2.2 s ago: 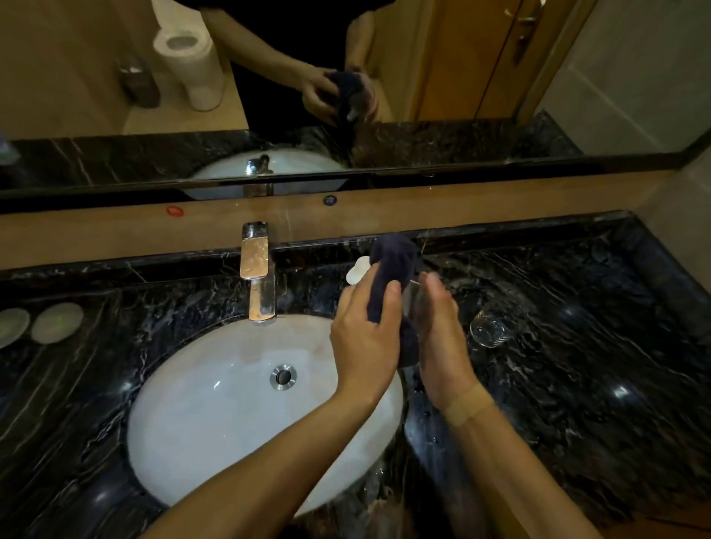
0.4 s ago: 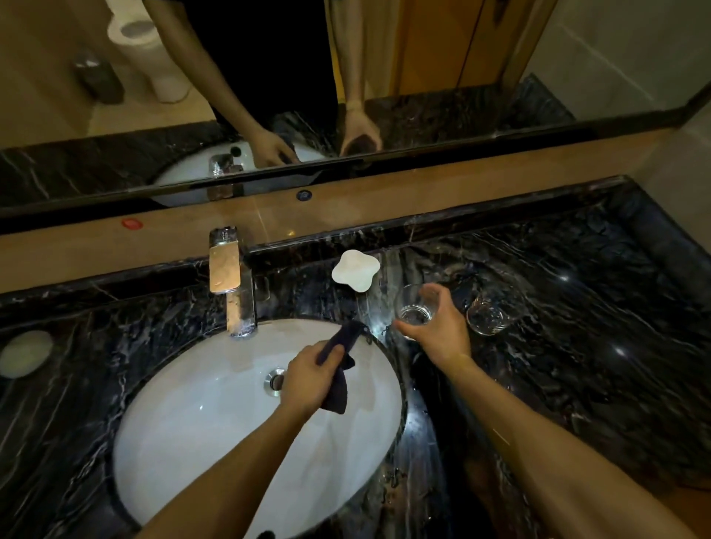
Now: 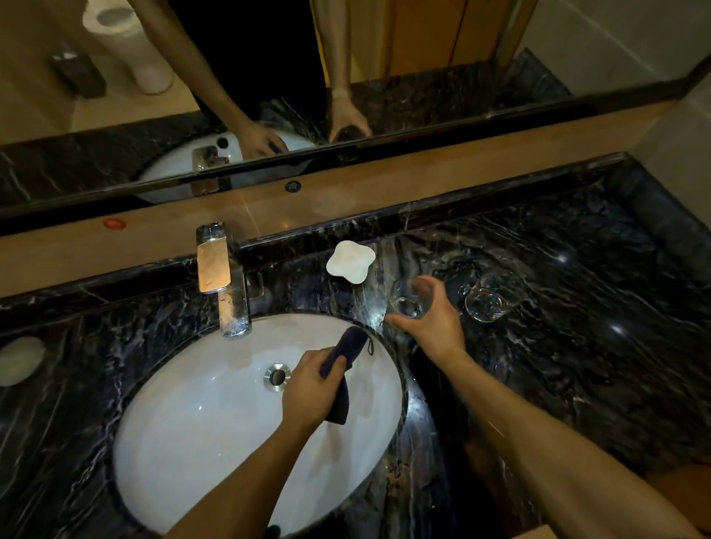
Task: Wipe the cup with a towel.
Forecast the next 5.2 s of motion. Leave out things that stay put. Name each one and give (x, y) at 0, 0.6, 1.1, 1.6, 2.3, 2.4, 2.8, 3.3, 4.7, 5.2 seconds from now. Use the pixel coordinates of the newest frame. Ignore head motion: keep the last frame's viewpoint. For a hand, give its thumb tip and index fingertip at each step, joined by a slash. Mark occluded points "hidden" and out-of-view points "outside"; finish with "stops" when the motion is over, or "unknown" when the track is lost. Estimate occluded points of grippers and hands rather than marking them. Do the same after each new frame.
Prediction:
dark navy towel: (342, 372) (363, 383) (372, 384) (453, 356) (401, 351) (391, 337) (409, 370) (384, 437) (409, 390) (407, 356)
clear glass cup: (489, 297) (489, 297) (498, 315) (473, 328) (423, 354) (418, 371) (439, 371) (405, 428) (439, 387) (425, 344)
left hand: (340, 355)/(345, 361) (353, 373)/(366, 363) (360, 376)/(380, 363) (464, 394)/(456, 343) (387, 323)/(399, 308) (375, 311)/(395, 309) (422, 404)/(418, 356) (386, 475)/(383, 460) (415, 438)/(400, 412) (435, 384)/(401, 374)
right hand: (384, 318)/(418, 276) (471, 315)/(527, 288) (488, 320)/(509, 300) (456, 342)/(455, 329) (423, 318)/(410, 323) (417, 331)/(403, 325) (409, 415)/(406, 353) (403, 480)/(371, 405) (438, 450)/(391, 374) (397, 378)/(400, 311)

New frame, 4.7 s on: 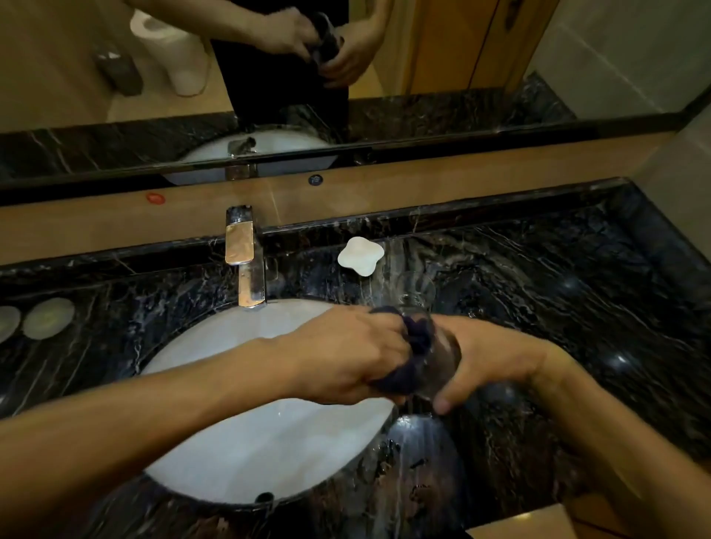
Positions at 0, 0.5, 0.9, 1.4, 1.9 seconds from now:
dark navy towel: (407, 353) (407, 325) (415, 318) (408, 338) (409, 359)
clear glass cup: (433, 358) (424, 323) (421, 311) (421, 330) (426, 352)
left hand: (409, 392)/(397, 372) (430, 350)/(400, 341) (448, 330)/(406, 342) (423, 367)/(391, 350) (407, 398)/(395, 371)
right hand: (428, 409)/(391, 344) (396, 349)/(403, 291) (413, 324)/(423, 280) (398, 360)/(403, 304) (409, 395)/(391, 335)

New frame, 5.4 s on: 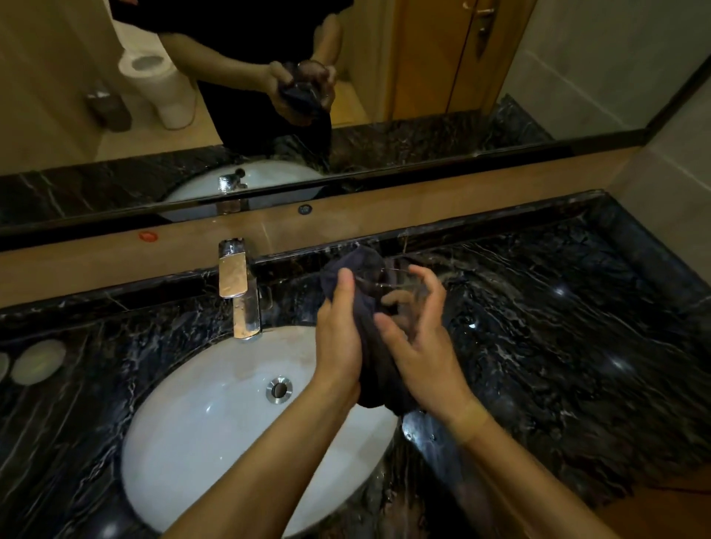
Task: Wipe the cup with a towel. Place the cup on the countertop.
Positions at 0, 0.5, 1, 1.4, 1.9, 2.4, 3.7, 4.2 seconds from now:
dark navy towel: hidden hidden (364, 383) (323, 360) (319, 292) (301, 311) stops
clear glass cup: (404, 317) (404, 317) (404, 317) (404, 317) (404, 317) (404, 317) outside outside
clear glass cup: (398, 300) (402, 331) (406, 355) (451, 356) (452, 359) (453, 362) outside outside

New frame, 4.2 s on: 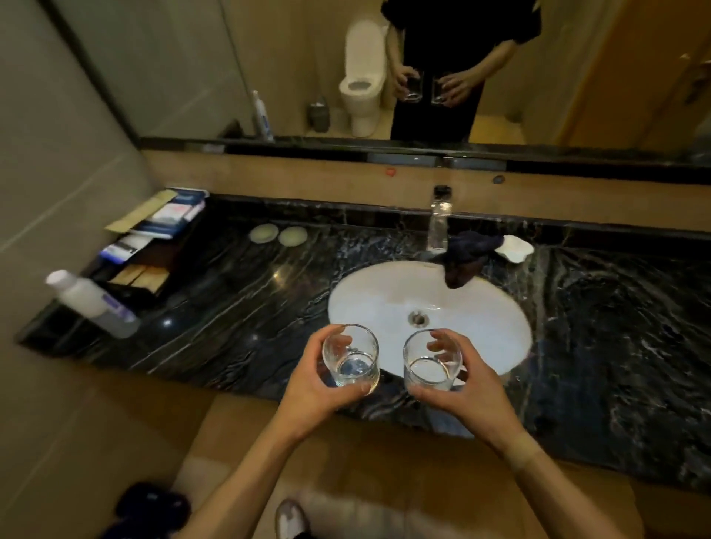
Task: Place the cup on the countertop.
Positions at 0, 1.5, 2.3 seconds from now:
clear glass cup: (351, 358) (242, 217) (256, 213)
clear glass cup: (431, 362) (288, 225) (287, 215)
left hand: (370, 388)/(345, 329) (251, 233)/(243, 210) (263, 229)/(256, 207)
right hand: (409, 391)/(428, 333) (272, 237)/(292, 216) (274, 227)/(291, 205)

